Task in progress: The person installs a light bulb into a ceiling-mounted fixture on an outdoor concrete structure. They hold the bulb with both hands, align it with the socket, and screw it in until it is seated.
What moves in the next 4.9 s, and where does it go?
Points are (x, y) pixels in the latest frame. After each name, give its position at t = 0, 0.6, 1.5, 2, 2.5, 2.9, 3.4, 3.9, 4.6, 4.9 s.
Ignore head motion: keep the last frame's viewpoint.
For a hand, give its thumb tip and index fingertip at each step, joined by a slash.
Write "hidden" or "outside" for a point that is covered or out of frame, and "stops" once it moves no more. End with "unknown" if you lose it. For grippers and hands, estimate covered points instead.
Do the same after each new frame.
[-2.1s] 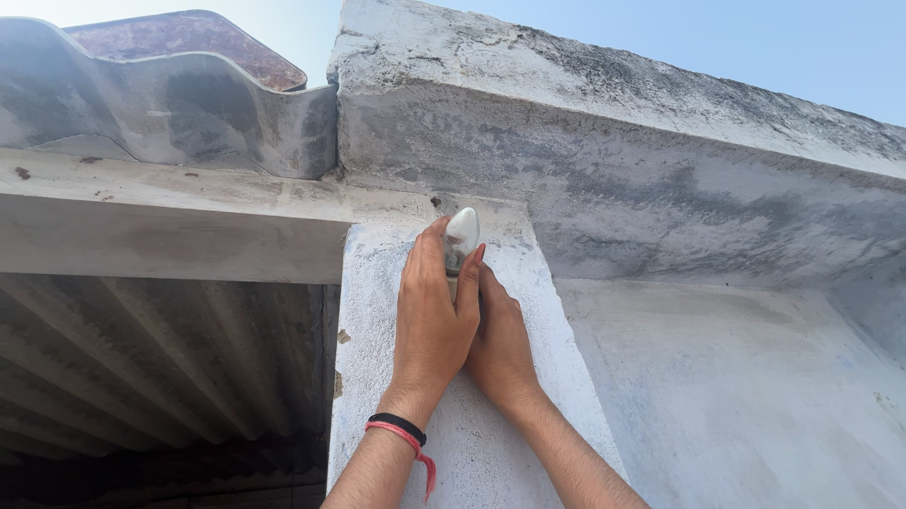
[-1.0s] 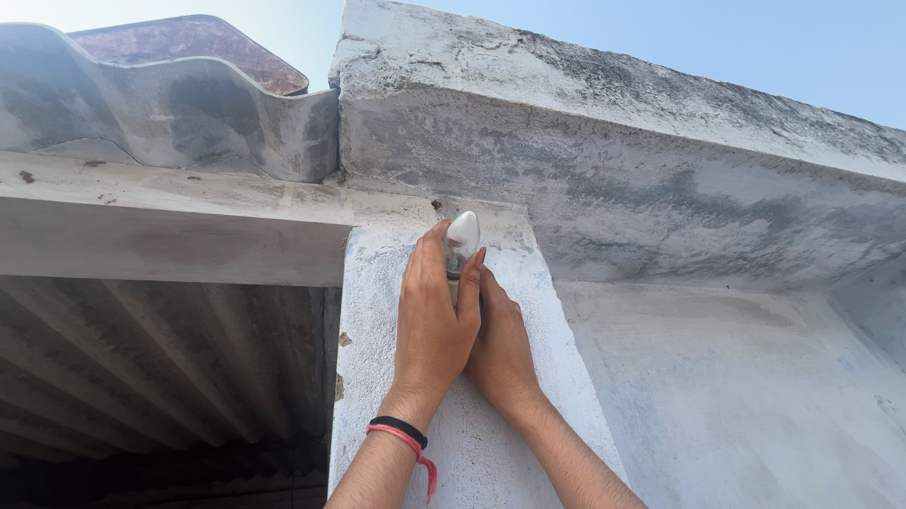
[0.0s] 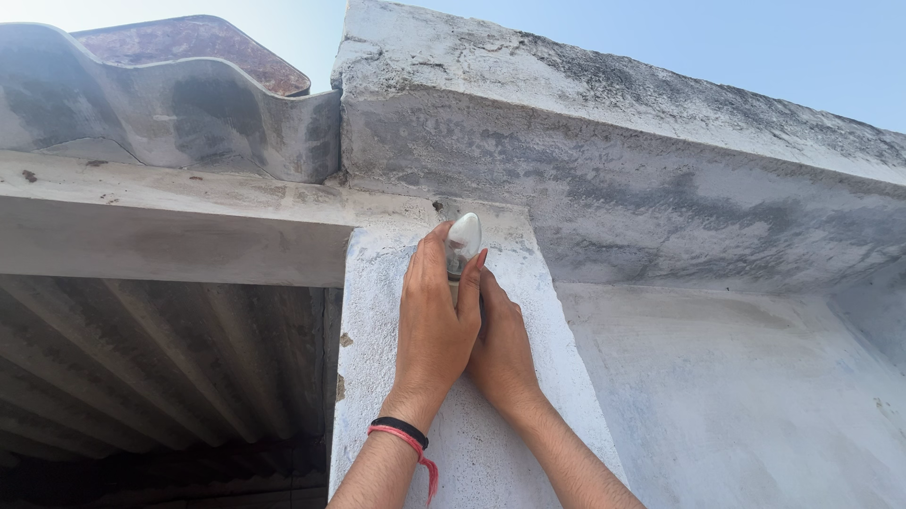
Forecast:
left hand: (470, 266)/(448, 229) (484, 256)/(456, 235) (485, 250)/(454, 224) (477, 250)/(465, 231) (471, 256)/(462, 216) (466, 254)/(459, 225) (465, 255)/(455, 222) (469, 255)/(453, 225) (474, 259)/(462, 213) (468, 257)/(452, 220)

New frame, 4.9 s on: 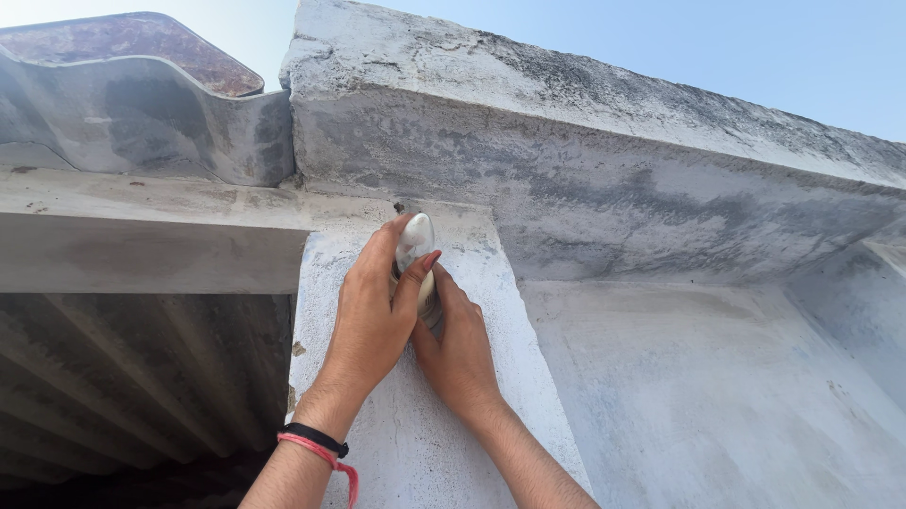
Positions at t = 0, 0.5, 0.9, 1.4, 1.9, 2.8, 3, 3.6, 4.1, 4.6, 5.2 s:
left hand: (426, 259)/(410, 222) (447, 268)/(413, 222) (445, 255)/(403, 237) (444, 255)/(414, 248) (431, 260)/(411, 228) (452, 253)/(403, 240) (443, 252)/(407, 239) (433, 263)/(414, 239) (428, 258)/(416, 236) (431, 263)/(416, 239) (436, 264)/(415, 244)
right hand: (410, 318)/(436, 272) (410, 315)/(417, 289) (407, 318)/(419, 287) (412, 316)/(422, 278) (406, 316)/(439, 272) (411, 311)/(422, 275) (414, 316)/(430, 275) stops

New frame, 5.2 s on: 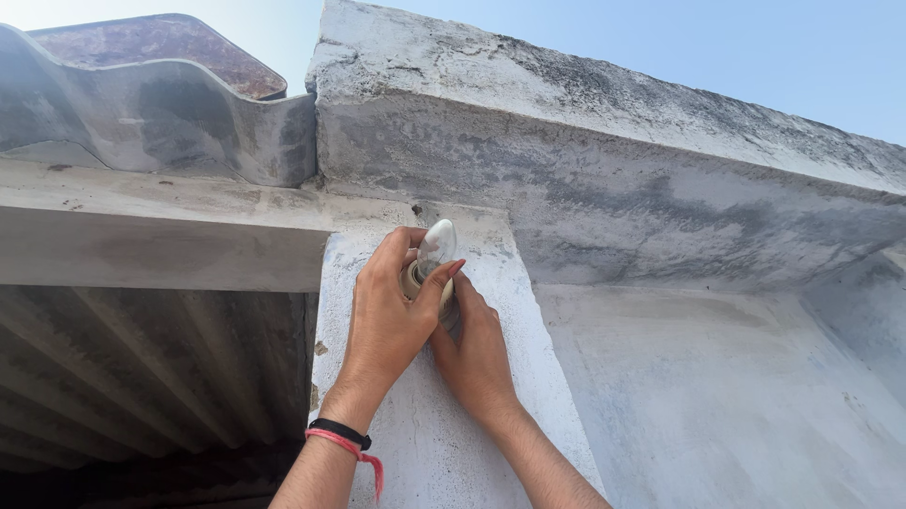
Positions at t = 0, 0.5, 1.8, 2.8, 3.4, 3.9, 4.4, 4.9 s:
left hand: (455, 267)/(435, 246) (448, 264)/(426, 246) (463, 259)/(427, 259) (451, 258)/(434, 220) (434, 269)/(436, 226) (444, 276)/(443, 236) (453, 275)/(434, 235) (444, 268)/(430, 231)
right hand: (427, 315)/(452, 274) (428, 318)/(446, 276) (426, 316)/(437, 296) (428, 317)/(448, 271) (425, 324)/(453, 278) stops

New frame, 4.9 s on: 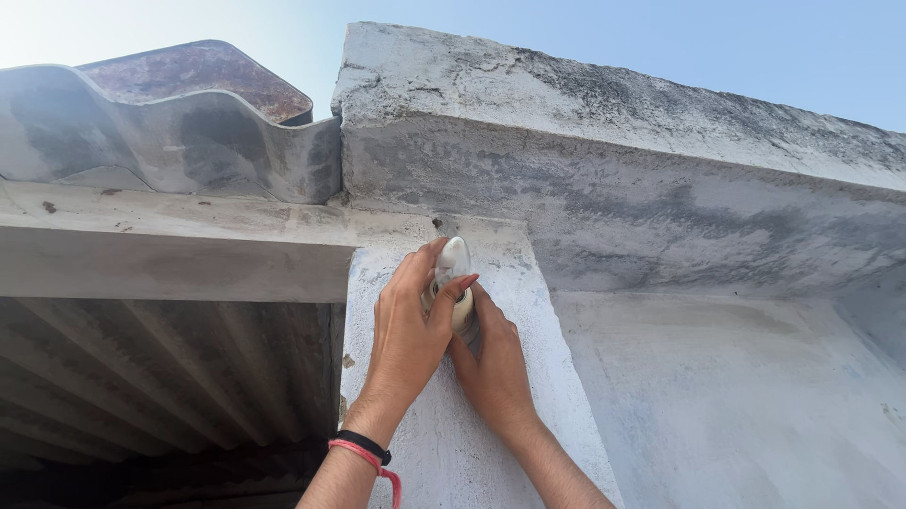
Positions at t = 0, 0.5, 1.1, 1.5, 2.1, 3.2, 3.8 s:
clear candle-shaped light bulb: (452, 264) (452, 261) (451, 258) (452, 260) (456, 265) (525, 351) (539, 389)
left hand: (462, 279)/(447, 243) (466, 278)/(451, 239) (455, 275)/(444, 236) (456, 275)/(445, 236) (465, 276)/(454, 238) (496, 372)/(456, 316) (492, 440)/(437, 361)
right hand: (446, 332)/(470, 291) (447, 333)/(474, 289) (444, 332)/(471, 287) (443, 333)/(471, 284) (442, 341)/(474, 277) (508, 376)/(521, 339) (536, 419)/(547, 369)

